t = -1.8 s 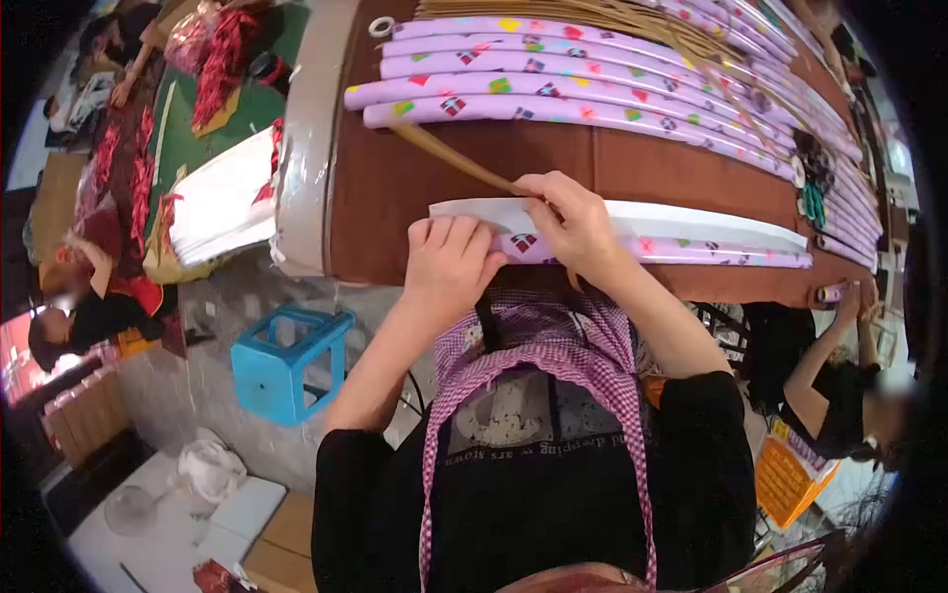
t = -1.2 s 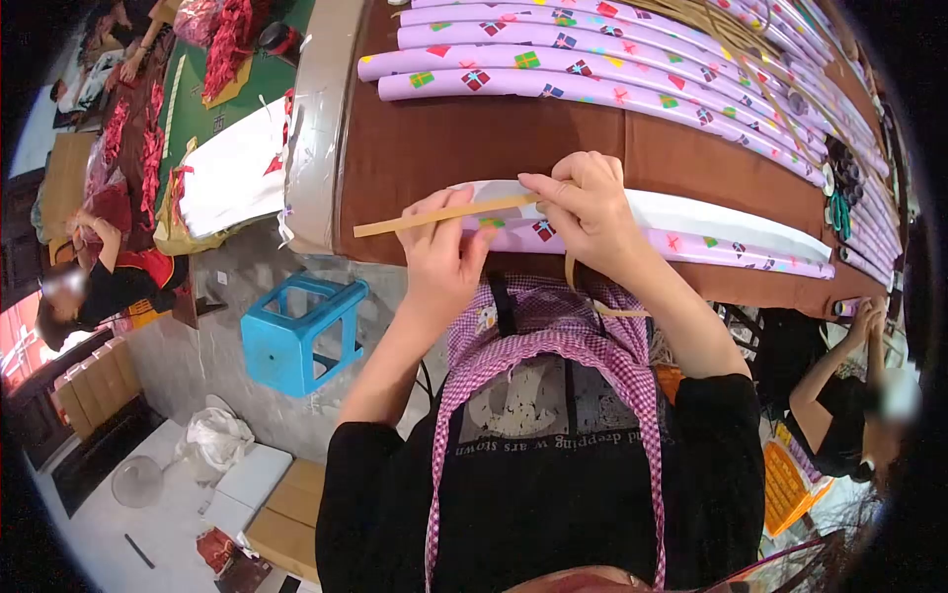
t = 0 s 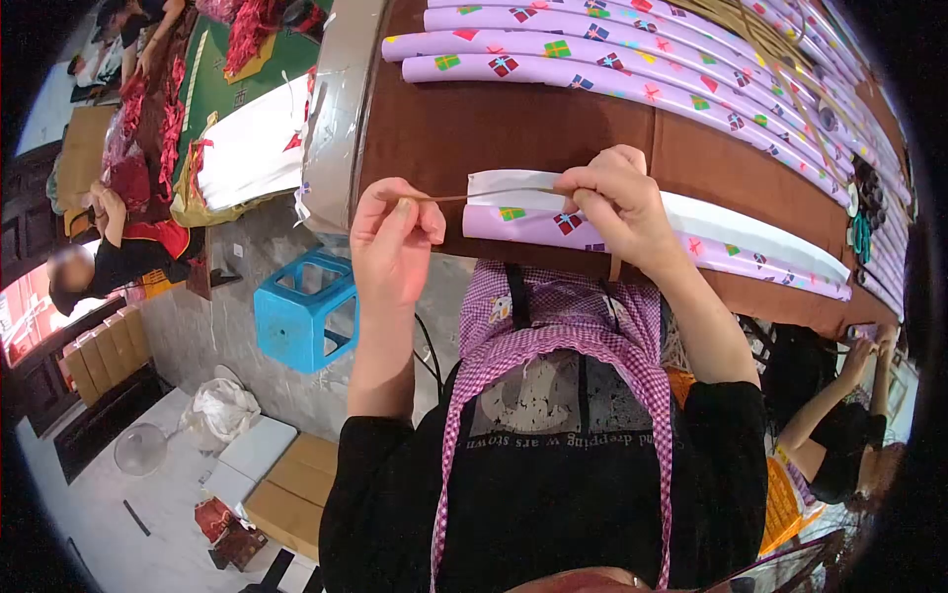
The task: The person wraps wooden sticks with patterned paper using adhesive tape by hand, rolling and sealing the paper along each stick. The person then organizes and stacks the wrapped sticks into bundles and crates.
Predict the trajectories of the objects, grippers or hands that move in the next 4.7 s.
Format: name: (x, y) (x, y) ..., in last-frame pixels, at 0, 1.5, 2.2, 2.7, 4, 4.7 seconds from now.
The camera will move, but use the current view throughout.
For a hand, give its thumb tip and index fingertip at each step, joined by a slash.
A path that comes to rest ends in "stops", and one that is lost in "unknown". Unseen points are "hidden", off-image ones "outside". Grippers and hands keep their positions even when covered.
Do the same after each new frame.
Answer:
long thin brown strip: (613, 267) (584, 259) stops
left hand: (403, 201)/(404, 189) (544, 226)/(540, 223) (470, 193)/(461, 185) (460, 180)/(453, 179) (461, 178)/(451, 185) (483, 197)/(486, 171)
right hand: (582, 196)/(567, 191) (568, 214)/(556, 197) (573, 203)/(573, 199) (569, 196)/(559, 190) stops

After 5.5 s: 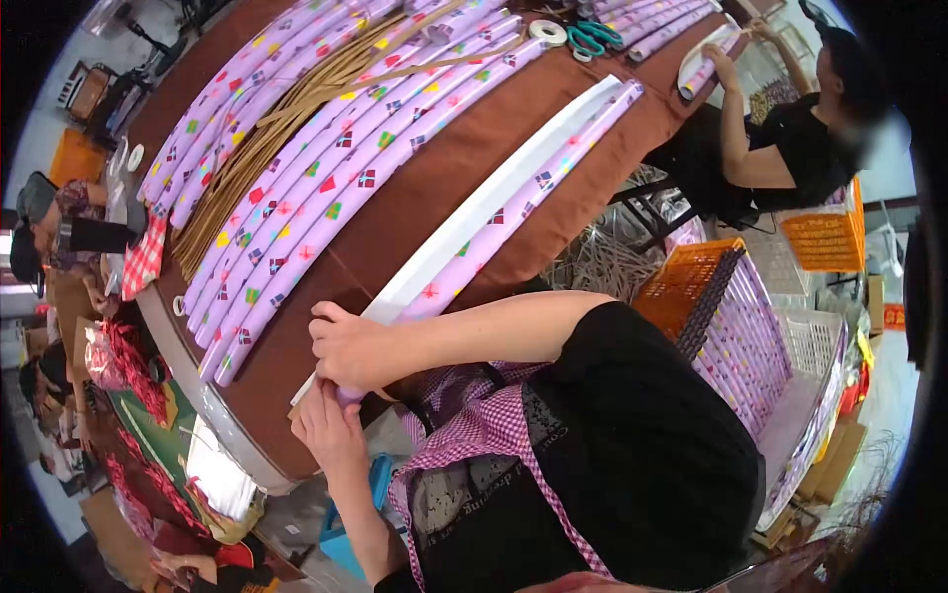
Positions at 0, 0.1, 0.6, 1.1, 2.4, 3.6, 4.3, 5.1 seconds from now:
purple patterned wrapping paper roll: (456, 264) (457, 265) (451, 273) (425, 303) (433, 289) (447, 274) (468, 257) (424, 311)
long thin brown strip: (382, 394) (382, 396) (397, 373) (415, 346) (413, 264) (426, 253) (448, 232) (401, 295)
left hand: (351, 401)/(326, 378) (355, 403)/(326, 378) (348, 402)/(326, 379) (357, 400)/(327, 385) (355, 399)/(325, 382) (371, 379)/(348, 346) (454, 312)/(419, 267) (424, 348)/(390, 318)
right hand: (342, 383)/(336, 369) (343, 386)/(335, 368) (349, 378)/(346, 371) (375, 333)/(368, 334) (471, 204)/(467, 209) (475, 202)/(473, 204) (476, 210)/(473, 211) (418, 279)/(420, 281)

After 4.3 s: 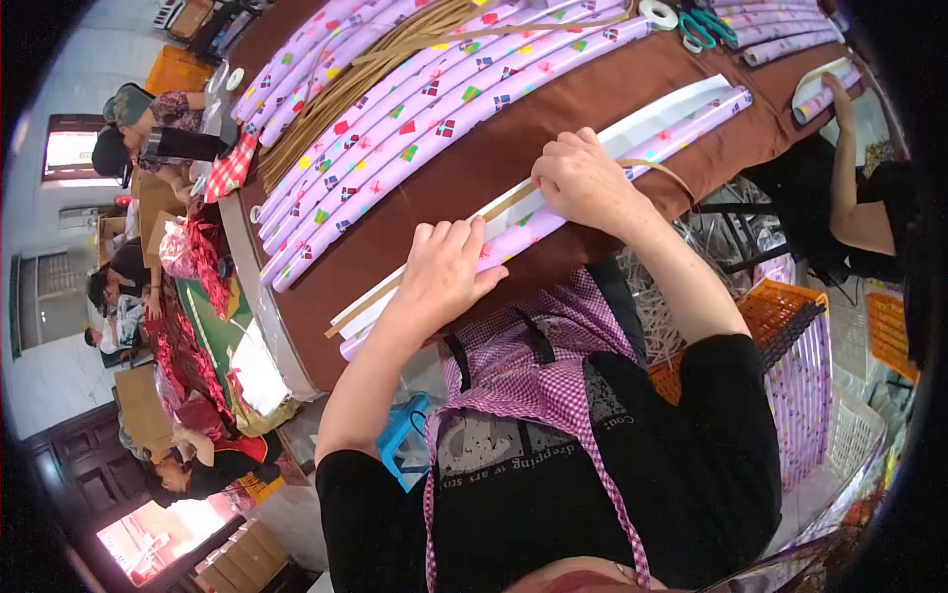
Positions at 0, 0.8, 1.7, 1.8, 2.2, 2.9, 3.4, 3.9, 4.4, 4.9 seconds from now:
purple patterned wrapping paper roll: (530, 225) (474, 267) (492, 252) (494, 250) (497, 249) (517, 236) (571, 206) (552, 232) (566, 219) (565, 214)
long thin brown strip: (515, 196) (456, 247) (481, 225) (484, 224) (490, 220) (509, 207) (571, 172) (543, 201) (556, 192) (551, 191)
left hand: (503, 276)/(479, 224) (465, 302)/(440, 265) (476, 292)/(461, 247) (477, 292)/(463, 247) (480, 292)/(461, 243) (516, 267)/(495, 219) (603, 225)/(587, 169) (558, 260)/(557, 200) (545, 267)/(549, 202) (548, 266)/(549, 201)
right hand: (548, 180)/(547, 181) (476, 234)/(478, 237) (585, 161)/(580, 162) (598, 154)/(593, 156) (604, 151)/(597, 152) (605, 153)/(597, 153) (598, 167)/(601, 163) (573, 196)/(577, 194) (673, 152)/(662, 148) (682, 135)/(674, 136)

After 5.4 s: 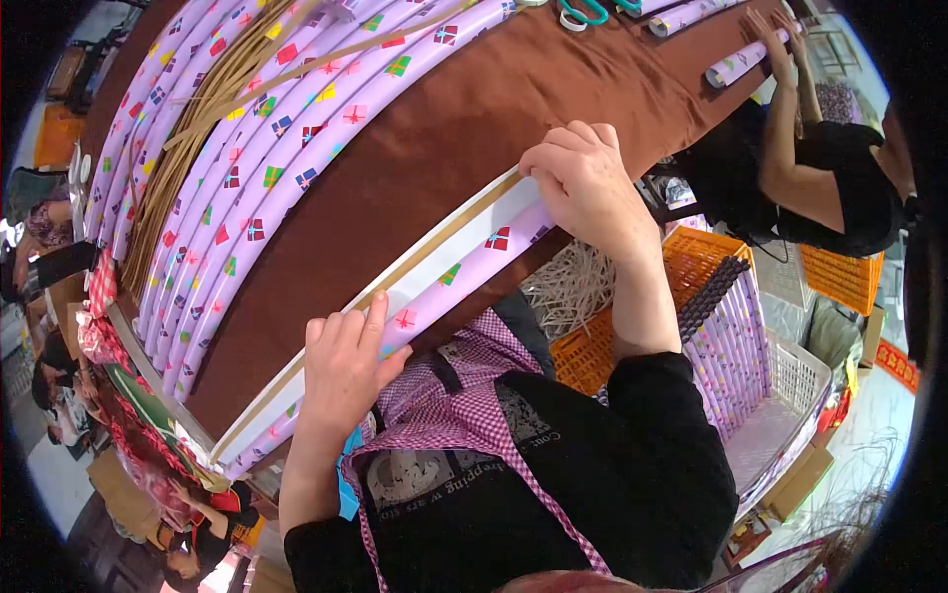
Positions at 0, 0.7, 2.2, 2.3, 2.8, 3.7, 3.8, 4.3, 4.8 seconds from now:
purple patterned wrapping paper roll: (397, 319) (397, 319) (390, 347) (388, 349) (405, 329) (422, 321) (419, 325) (360, 359) (354, 365)
long thin brown strip: (376, 292) (376, 294) (371, 311) (372, 308) (388, 290) (394, 281) (389, 285) (337, 337) (330, 343)
left hand: (401, 356)/(383, 293) (402, 355)/(383, 294) (428, 290)/(426, 257) (440, 276)/(440, 241) (489, 233)/(492, 202) (502, 236)/(504, 200) stops
right hand: (544, 167)/(532, 169) (543, 166)/(534, 169) (553, 164)/(544, 163) (554, 166)/(542, 163) (553, 168)/(544, 164) (578, 146)/(568, 119) (559, 157)/(545, 133) (577, 127)/(573, 111) (541, 269)/(520, 210)

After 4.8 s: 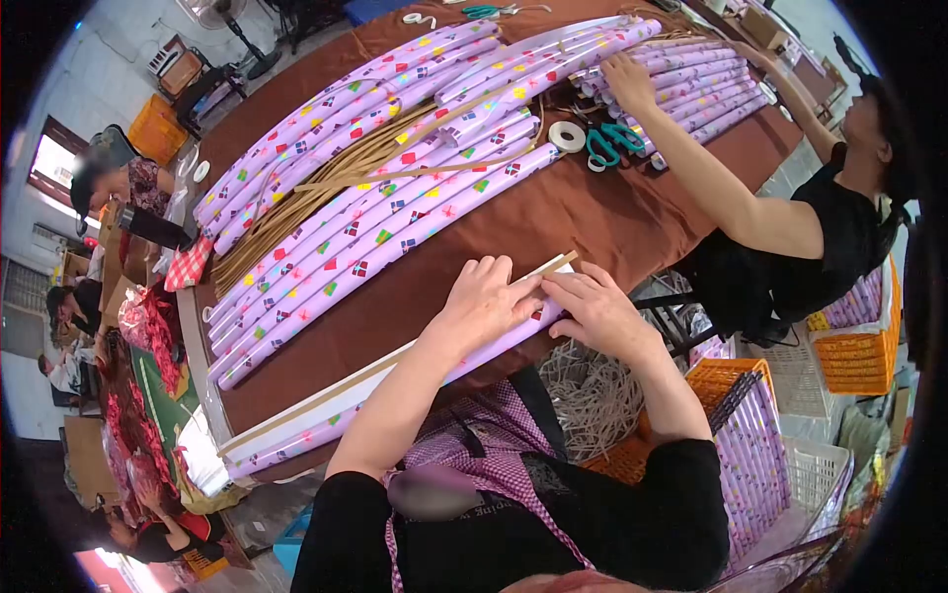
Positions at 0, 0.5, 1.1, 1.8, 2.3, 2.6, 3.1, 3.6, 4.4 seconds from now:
purple patterned wrapping paper roll: (407, 381) (410, 386) (407, 390) (365, 403) stops
long thin brown strip: (394, 360) (394, 361) (390, 368) (354, 380) (353, 379) (350, 382) (354, 388) (359, 392) (363, 393)
left hand: (535, 305)/(537, 280) (527, 301)/(536, 280) (444, 365)/(428, 349) (372, 419)/(356, 403) (372, 420)/(355, 403) (369, 420)/(354, 404) (369, 420)/(353, 404) (367, 417)/(354, 403) (368, 417)/(358, 410)
right hand: (559, 331)/(547, 285) (546, 329)/(538, 292) (548, 323)/(536, 298) (513, 319)/(490, 296) (397, 356)/(389, 344) (395, 356)/(393, 350) (394, 363)/(396, 358) (399, 372)/(400, 370) (417, 392)/(400, 381)

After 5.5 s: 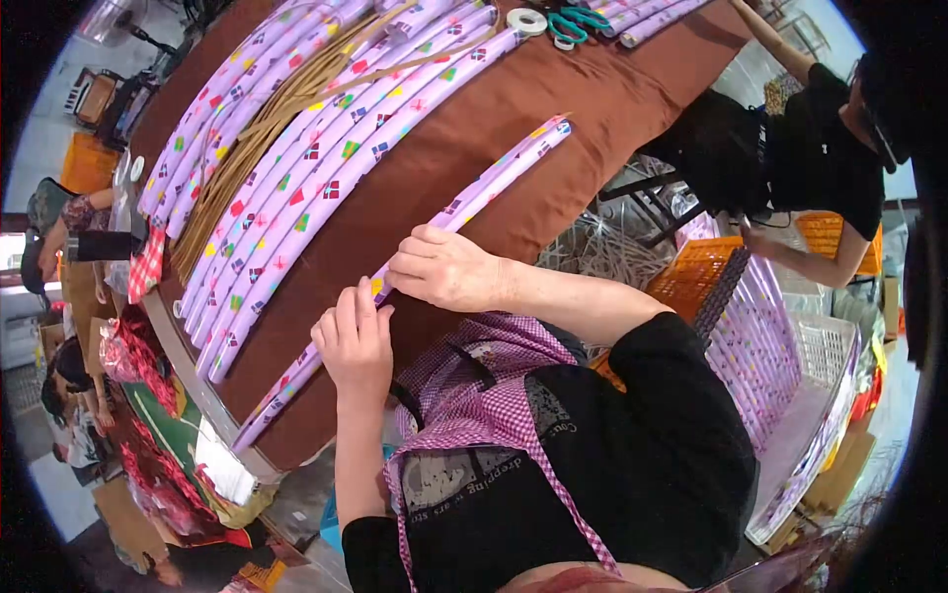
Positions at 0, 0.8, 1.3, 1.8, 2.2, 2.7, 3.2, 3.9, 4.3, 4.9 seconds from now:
purple patterned wrapping paper roll: (391, 273) (403, 267) (406, 264) (416, 255) (403, 264) (397, 272) (377, 289) (398, 273) (400, 275) (411, 266)
long thin brown strip: (388, 268) (401, 262) (403, 261) hidden hidden hidden (377, 289) (398, 273) (400, 275) (411, 266)
right hand: (411, 291)/(401, 280) (592, 122)/(609, 105) (556, 125)/(583, 99) (561, 124)/(572, 104) (560, 122)/(566, 107) (567, 116)/(569, 96) (378, 310)/(368, 218) (394, 292)/(418, 217) (469, 241)/(515, 181) (461, 193)/(514, 138)

